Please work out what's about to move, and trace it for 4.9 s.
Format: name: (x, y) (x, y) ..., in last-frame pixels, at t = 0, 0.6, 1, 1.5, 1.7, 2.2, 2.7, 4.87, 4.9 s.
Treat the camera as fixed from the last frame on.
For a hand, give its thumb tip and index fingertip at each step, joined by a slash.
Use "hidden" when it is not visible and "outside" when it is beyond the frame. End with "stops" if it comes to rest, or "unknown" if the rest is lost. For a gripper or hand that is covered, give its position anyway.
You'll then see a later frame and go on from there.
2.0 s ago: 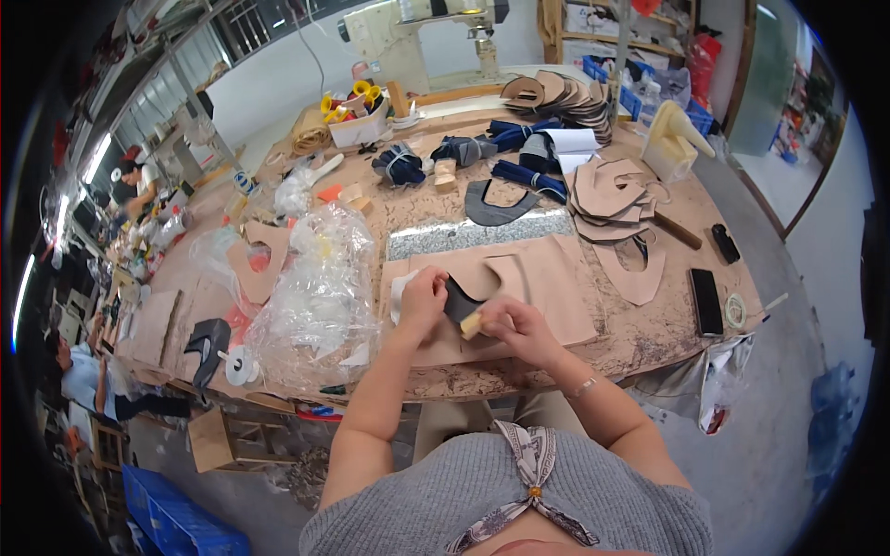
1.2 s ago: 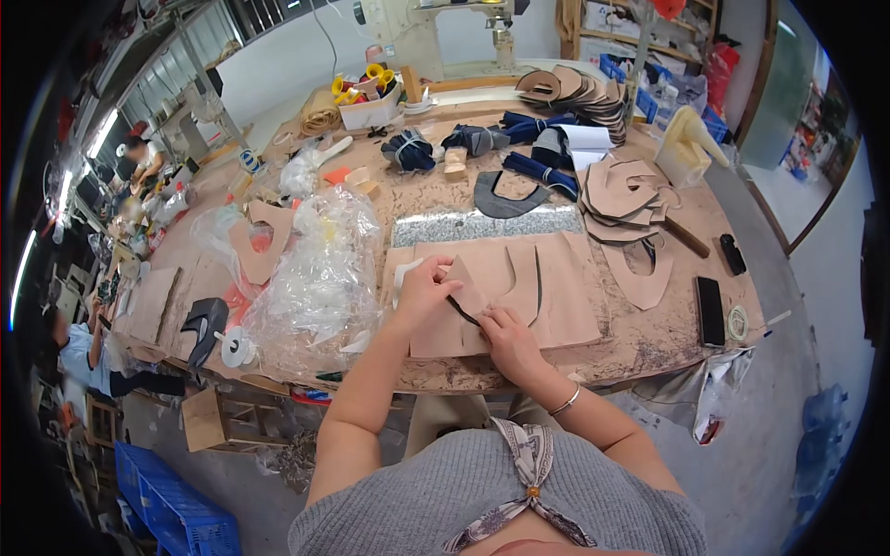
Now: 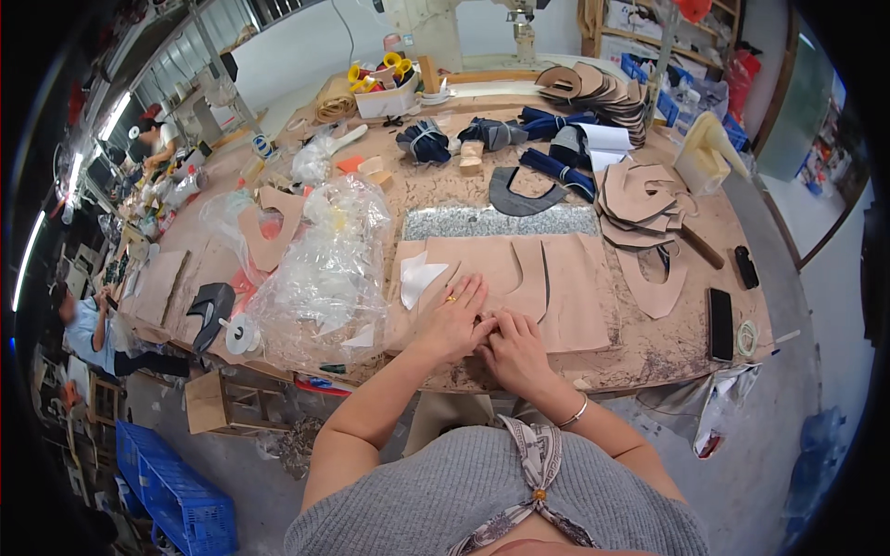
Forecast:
tan U-shaped lining piece: (512, 302) (519, 306) (506, 292) (502, 303) (504, 298) (505, 291) (500, 300) (544, 266) (541, 267)
dark grey U-shaped shoe upper: (479, 311) (479, 311) (479, 311) (479, 311) (479, 311) (479, 311) (479, 311) (542, 263) (544, 271)
left hand: (493, 319)/(482, 282) (522, 321)/(507, 278) (553, 364)/(532, 304) (557, 357)/(537, 298) (557, 356)/(541, 292) (558, 356)/(541, 294) (560, 360)/(541, 297) (528, 298)/(525, 282) (537, 298)/(538, 279)
right hand: (482, 349)/(490, 328) (547, 294)/(549, 281) (547, 272)/(558, 249) (547, 277)/(560, 250) (547, 268)/(556, 240) (543, 251)/(552, 228) (530, 284)/(533, 252) (543, 277)/(562, 263) (543, 276)/(548, 268)

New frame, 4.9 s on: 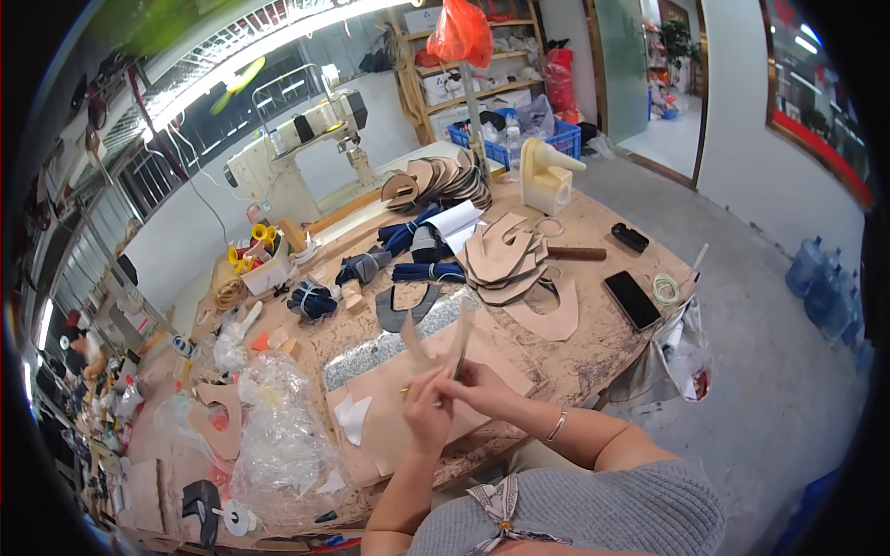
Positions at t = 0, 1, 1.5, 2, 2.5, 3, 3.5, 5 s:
tan U-shaped lining piece: (439, 361) (491, 249) (491, 249) (491, 249) hidden hidden hidden hidden
dark grey U-shaped shoe upper: (400, 318) (400, 318) (397, 316) (407, 413) (407, 413) (407, 413) (407, 413) (444, 412)
thin white reinforcement piece: (350, 416) (353, 409) (355, 406) (390, 392) (433, 447) (432, 406) (438, 385) (450, 415)
thin white reinforcement piece: hidden hidden (359, 403) (393, 393) (368, 430) (268, 468) hidden hidden
left hand: (454, 386)/(444, 372) (385, 410)/(367, 396) (376, 412)/(363, 402) (384, 407)/(382, 395) (359, 419)/(366, 419) (278, 471)/(267, 468) (382, 456)/(369, 443) (438, 421)/(417, 399)
right hand: (445, 367)/(450, 357) (494, 345)/(495, 328) (415, 317)/(411, 317) (414, 390)/(408, 372) (437, 444)/(434, 444) (439, 396)/(428, 392) (445, 384)/(447, 385) (468, 407)/(460, 382)

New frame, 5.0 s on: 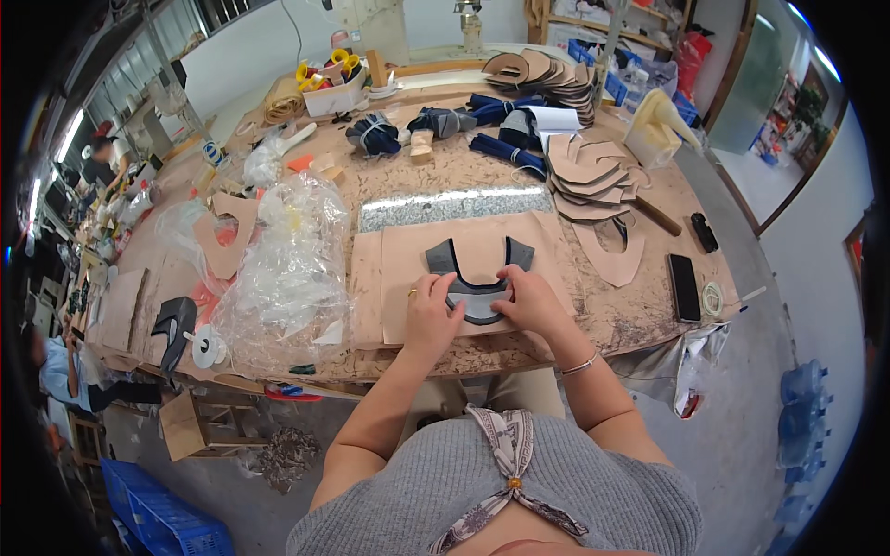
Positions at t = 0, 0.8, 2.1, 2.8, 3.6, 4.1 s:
dark grey U-shaped shoe upper: (480, 300) (439, 277) stops
tan U-shaped lining piece: hidden (615, 256) (498, 252) (506, 247) (495, 247) (496, 246)
thin white reinforcement piece: (478, 306) (513, 299) stops
left hand: (462, 307)/(453, 275) (496, 350)/(481, 304) (469, 294)/(478, 243) (479, 298)/(490, 250) (479, 298)/(474, 248) (487, 296)/(476, 250)
right hand: (498, 305)/(501, 276) (615, 276)/(607, 261) (486, 280)/(483, 275) (491, 284)/(488, 286) (484, 291)/(480, 288) (484, 297)/(483, 293)

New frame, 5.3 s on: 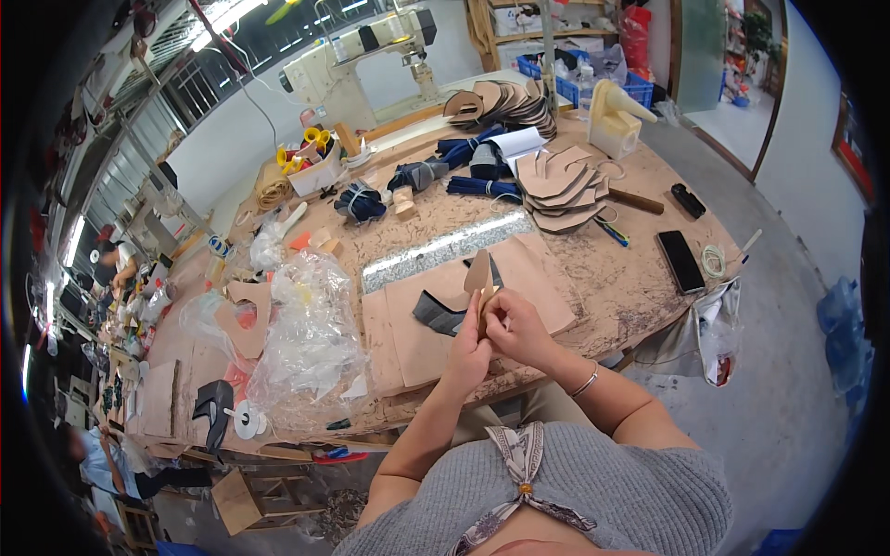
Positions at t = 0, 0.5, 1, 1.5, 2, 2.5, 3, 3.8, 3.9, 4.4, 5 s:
tan U-shaped lining piece: (481, 284) (455, 288) (449, 318) (464, 302) (466, 297) (463, 302) (469, 302) (464, 304) (465, 305) (473, 312) (468, 312)
left hand: (489, 332)/(479, 289) (464, 319)/(456, 280) (433, 299)/(443, 282) (459, 320)/(454, 283) (458, 326)/(453, 280) (459, 327)/(448, 282) (469, 330)/(453, 288) (467, 331)/(445, 289) (471, 334)/(449, 291) (468, 338)/(465, 302) (451, 321)/(449, 306)
right hand: (489, 312)/(494, 310) (491, 327)/(492, 334) (499, 350)/(503, 352) (468, 315)/(464, 307) (470, 319)/(466, 315) (468, 328)/(470, 327) (467, 328)/(469, 325) (469, 331)/(471, 329) (469, 332)/(472, 328) (475, 326)/(479, 321) (487, 333)/(490, 332)

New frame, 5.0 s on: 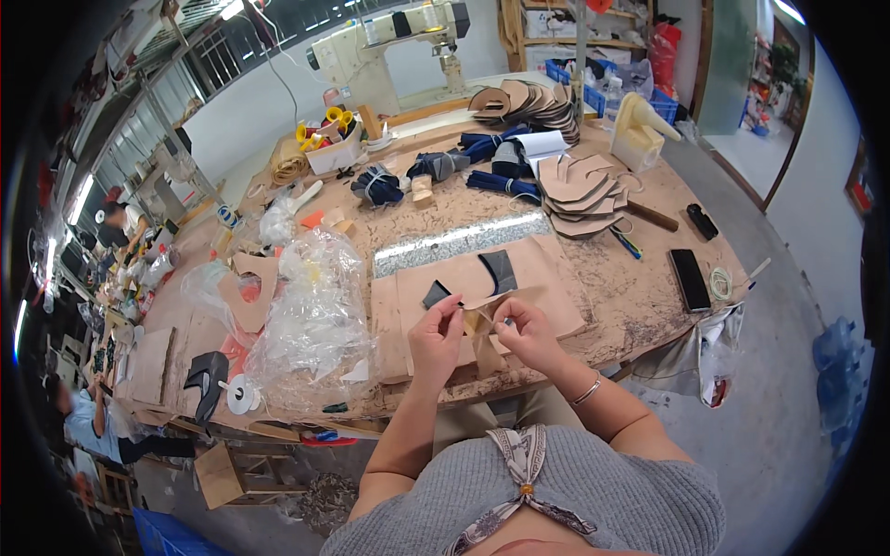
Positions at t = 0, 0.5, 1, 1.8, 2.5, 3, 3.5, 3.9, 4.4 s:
tan U-shaped lining piece: (480, 306) (478, 306) (474, 276) (523, 330) (494, 329) (495, 332) (489, 331) (490, 332) (496, 325)
left hand: (461, 314)/(460, 298) (448, 295)/(450, 278) (466, 260)/(465, 243) (502, 346)/(509, 331) (472, 323)/(464, 306) (472, 325)/(462, 303) (455, 298)/(441, 270) (454, 299)/(441, 268) (519, 347)/(496, 298)
right hand: (496, 329)/(499, 328) (513, 356)/(511, 351) (566, 417)/(552, 399) (543, 312)/(534, 309) (511, 313)/(523, 296) (510, 318)/(528, 300) (508, 320)/(526, 300) (508, 320)/(527, 303) (512, 311)/(528, 302)

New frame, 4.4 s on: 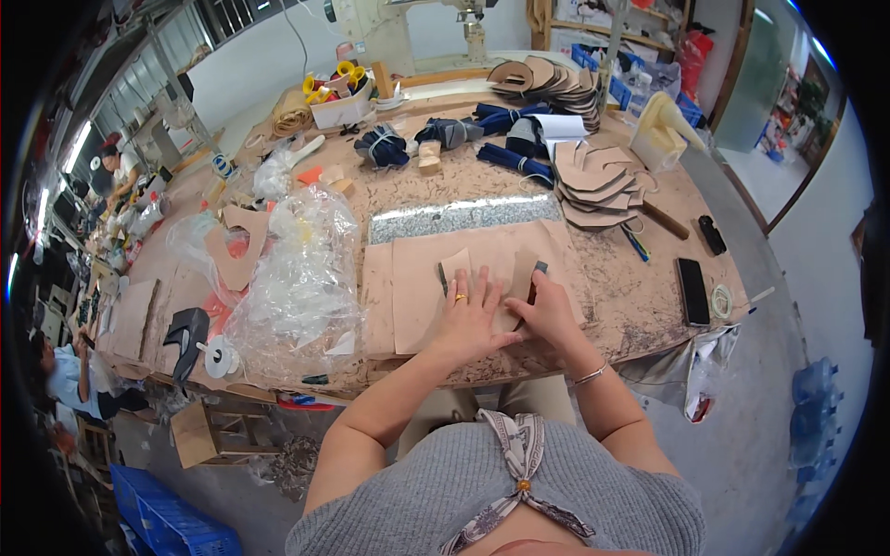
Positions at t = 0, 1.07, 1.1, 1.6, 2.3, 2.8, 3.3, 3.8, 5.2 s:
dark grey U-shaped shoe upper: (537, 268) (537, 268) (537, 268) (537, 268) (537, 268) (480, 327) (541, 133) (584, 169) hidden
tan U-shaped lining piece: (492, 309) (489, 305) (488, 308) (483, 303) (482, 300) (483, 311) (544, 130) (585, 164) (515, 216)
stack of tan-lined navy shoe uppers: (598, 185) (598, 185) (598, 185) (598, 185) (598, 185) (598, 185) (591, 183) (600, 188) (452, 231)
left hand: (514, 335)/(496, 280) (542, 353)/(525, 302) (542, 355)/(525, 304) (534, 369)/(518, 319) (530, 363)/(510, 314) (490, 352)/(488, 328) (530, 175)/(524, 160) (601, 213)/(599, 173) (416, 212)/(439, 205)
right hand: (511, 296)/(528, 289) (521, 298)/(520, 279) (520, 300)/(518, 279) (492, 308)/(498, 255) (455, 248)/(465, 227) (524, 291)/(528, 265) (596, 202)/(597, 210) (603, 196)/(588, 193) (501, 239)/(504, 213)

